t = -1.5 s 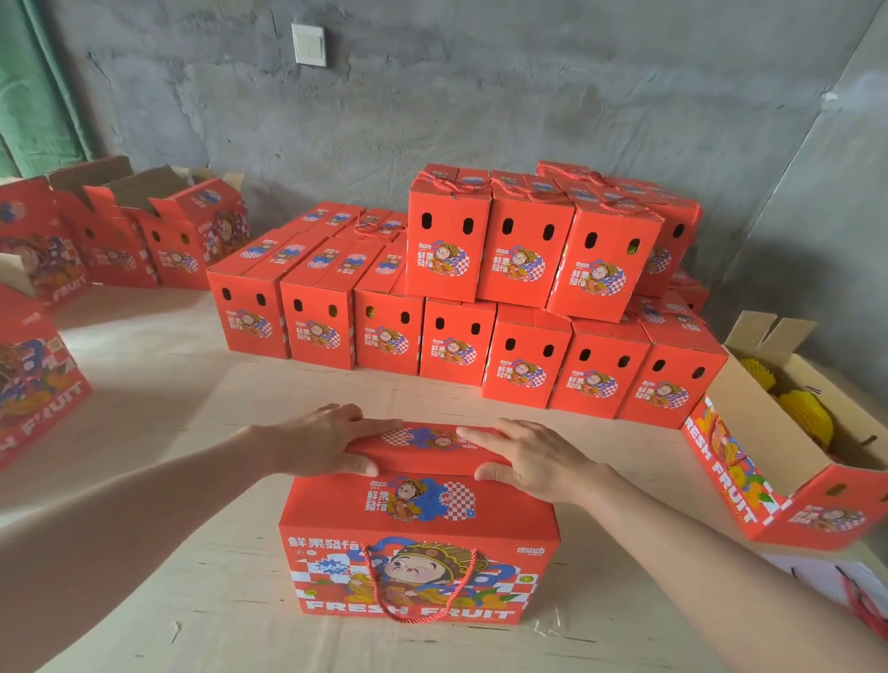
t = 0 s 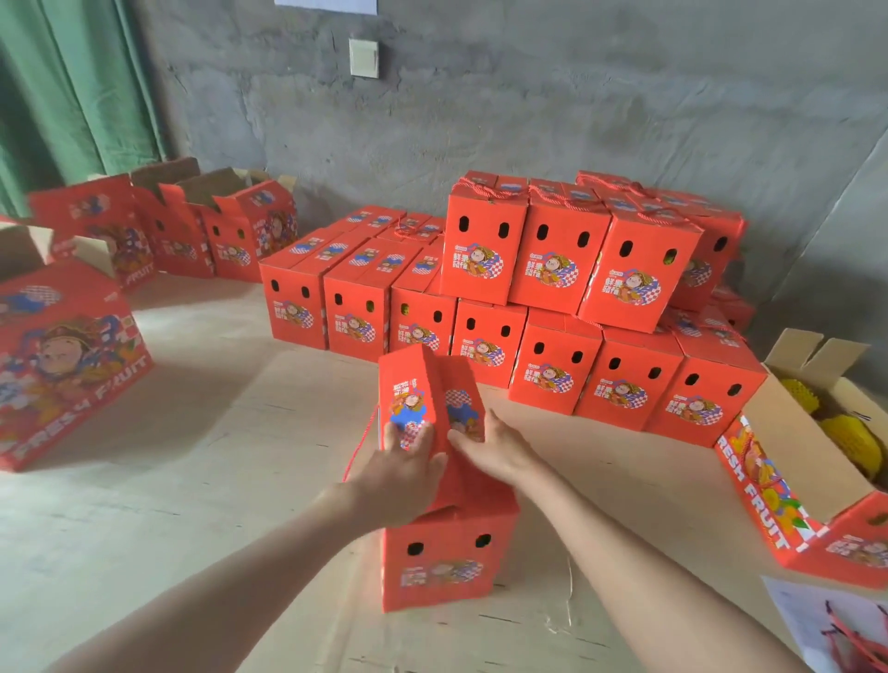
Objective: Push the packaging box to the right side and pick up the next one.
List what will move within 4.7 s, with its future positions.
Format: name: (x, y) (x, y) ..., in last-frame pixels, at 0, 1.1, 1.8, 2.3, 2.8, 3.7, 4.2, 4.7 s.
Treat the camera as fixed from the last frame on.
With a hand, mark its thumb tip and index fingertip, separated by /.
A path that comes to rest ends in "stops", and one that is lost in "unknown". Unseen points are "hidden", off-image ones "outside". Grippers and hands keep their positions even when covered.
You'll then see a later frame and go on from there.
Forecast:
red fruit gift box with rope handles: (437, 486) (458, 504) (458, 502) (459, 504) (460, 501) (461, 510) stops
left hand: (427, 447)/(435, 431) (421, 523)/(420, 435) (452, 516)/(451, 429) (447, 524)/(434, 433) (413, 517)/(403, 413) (413, 440)/(400, 439) (406, 436)/(403, 447) (386, 412)/(375, 409)
right hand: (446, 432)/(473, 420) (478, 528)/(501, 441) (443, 516)/(467, 437) (439, 509)/(461, 426) (420, 507)/(441, 420) (421, 507)/(450, 429) (420, 508)/(457, 433) (567, 467)/(575, 480)

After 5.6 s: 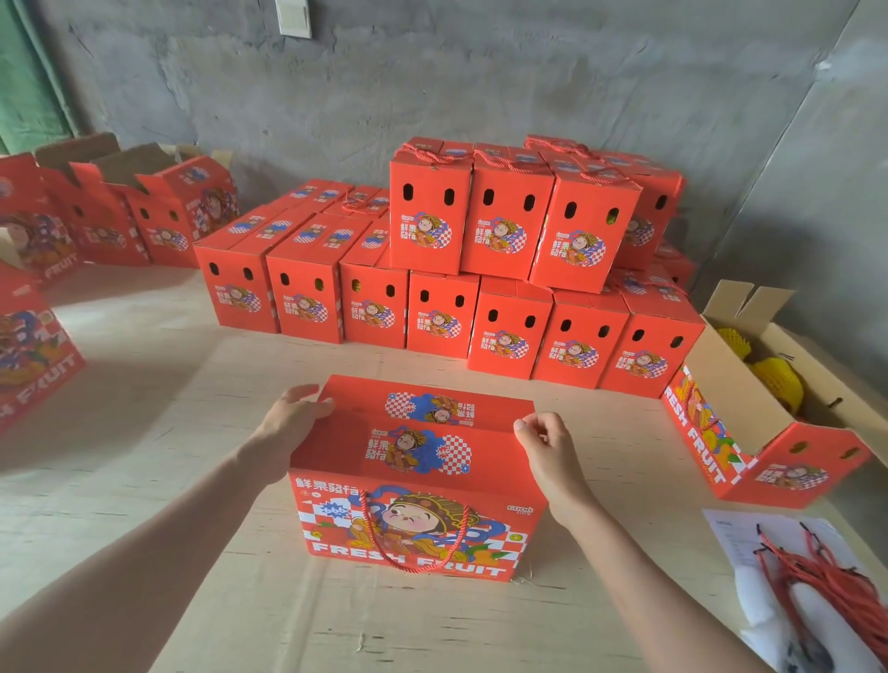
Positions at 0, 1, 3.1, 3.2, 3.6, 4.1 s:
red fruit gift box with rope handles: (419, 479) (413, 478) (415, 464) (418, 456) (410, 449) (359, 448)
right hand: (517, 419)/(520, 428) (379, 431)/(404, 391) (381, 499)/(395, 411) (382, 498)/(394, 410) (369, 420)/(390, 391) (399, 395)/(447, 347)

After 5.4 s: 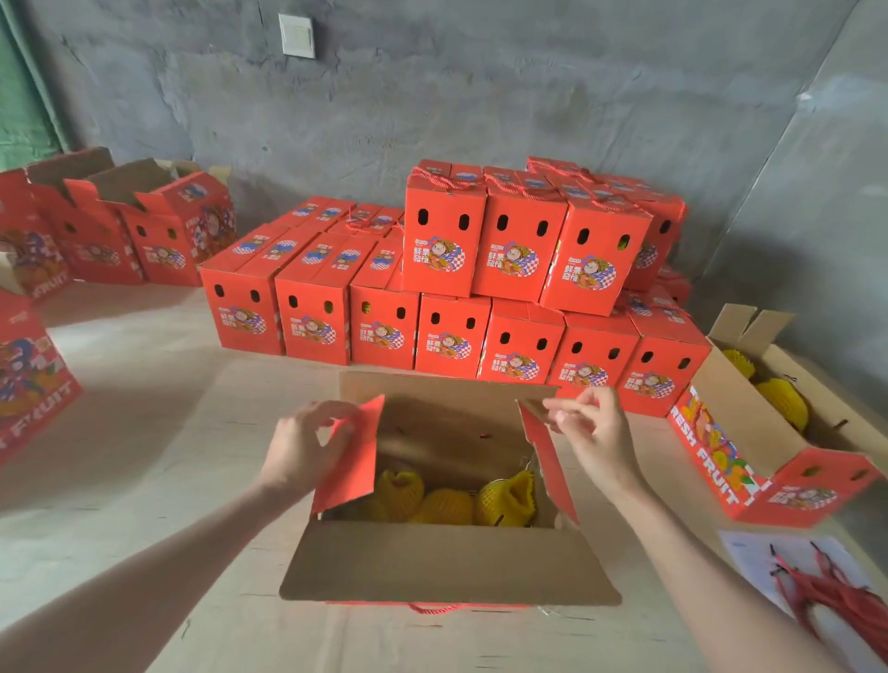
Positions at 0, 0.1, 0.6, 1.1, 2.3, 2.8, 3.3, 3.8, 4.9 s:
red fruit gift box with rope handles: (444, 502) (447, 500) (445, 497) (444, 511) (443, 515) (439, 516) (442, 523) (439, 521) (437, 516)
left hand: (345, 428)/(357, 423) (360, 446)/(370, 439) (367, 431)/(329, 347) (363, 459)/(357, 440) (424, 447)/(411, 399) (421, 447)/(429, 412) (373, 471)/(388, 446) (348, 429)/(366, 418) (445, 531)/(405, 453)
right hand: (560, 417)/(568, 408) (535, 456)/(529, 446) (528, 464)/(546, 430) (517, 464)/(511, 429) (506, 474)/(483, 437) (520, 503)/(499, 461) (562, 565)/(530, 495) (550, 458)/(540, 430) (470, 537)/(502, 452)

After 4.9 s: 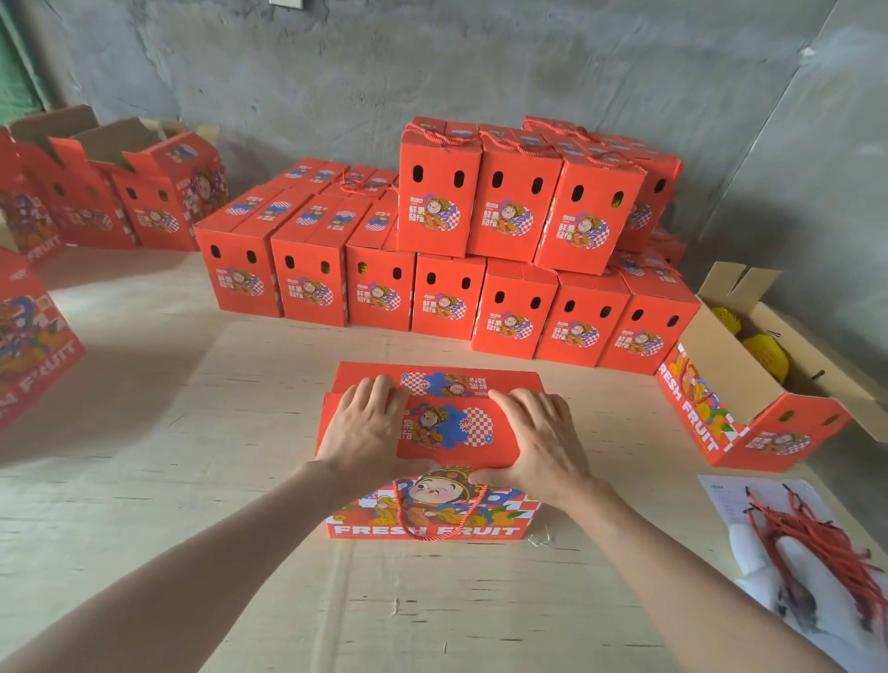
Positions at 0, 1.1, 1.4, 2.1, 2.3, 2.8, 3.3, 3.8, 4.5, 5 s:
red fruit gift box with rope handles: (434, 452) (435, 449) (437, 452) (444, 454) (447, 447) (426, 407) (426, 408) (400, 399) (222, 287) (160, 88)
left hand: (441, 464)/(404, 397) (441, 462)/(420, 388) (433, 447)/(418, 386) (420, 422)/(433, 390) (481, 442)/(455, 401) (385, 363)/(354, 354) (355, 393)/(371, 411) (352, 352)/(349, 334) (300, 310)/(281, 261) (228, 140)/(236, 119)
right hand: (464, 467)/(495, 396) (428, 432)/(436, 381) (433, 423)/(433, 381) (472, 412)/(465, 376) (479, 397)/(466, 370) (419, 413)/(438, 376) (452, 382)/(438, 386) (366, 348)/(365, 367) (306, 184)/(283, 189) outside

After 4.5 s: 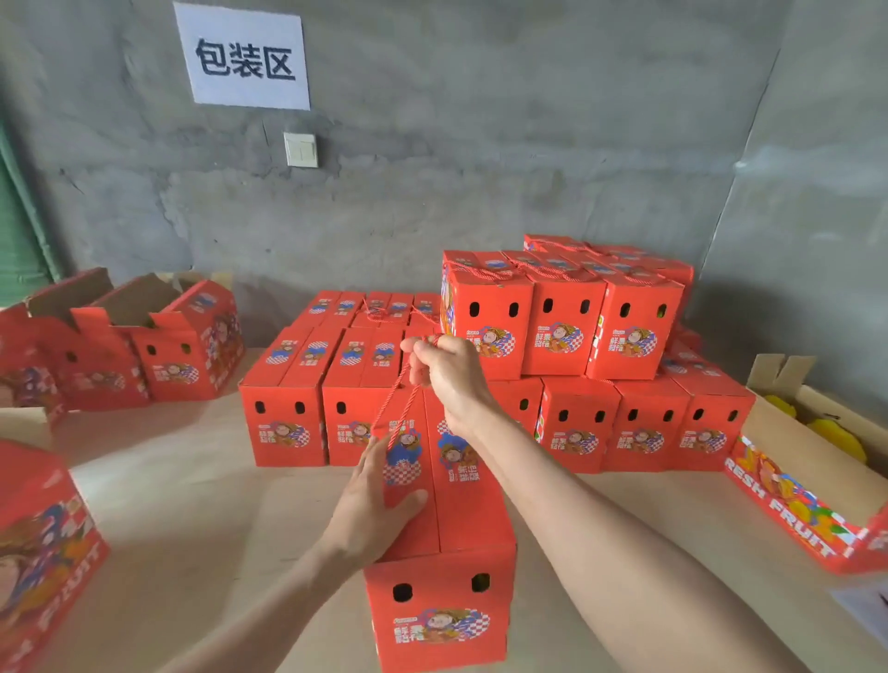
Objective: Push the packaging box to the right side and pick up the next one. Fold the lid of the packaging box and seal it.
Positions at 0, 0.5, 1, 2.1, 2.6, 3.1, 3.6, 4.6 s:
red fruit gift box with rope handles: (438, 527) (404, 374) (422, 322) (422, 301) (406, 301) stops
red fruit gift box with rope handles: (39, 544) (39, 544) (39, 544) (39, 544) outside outside outside (399, 603)
left hand: (422, 490)/(383, 431) (362, 332)/(358, 306) (395, 309)/(393, 284) (384, 316)/(370, 291) outside outside/(1, 565) outside (370, 577)/(343, 544)
right hand: (423, 356)/(415, 370) (368, 164)/(349, 175) (406, 242)/(425, 239) (390, 307)/(388, 278) (56, 540)/(43, 544) outside outside (477, 579)/(474, 549)

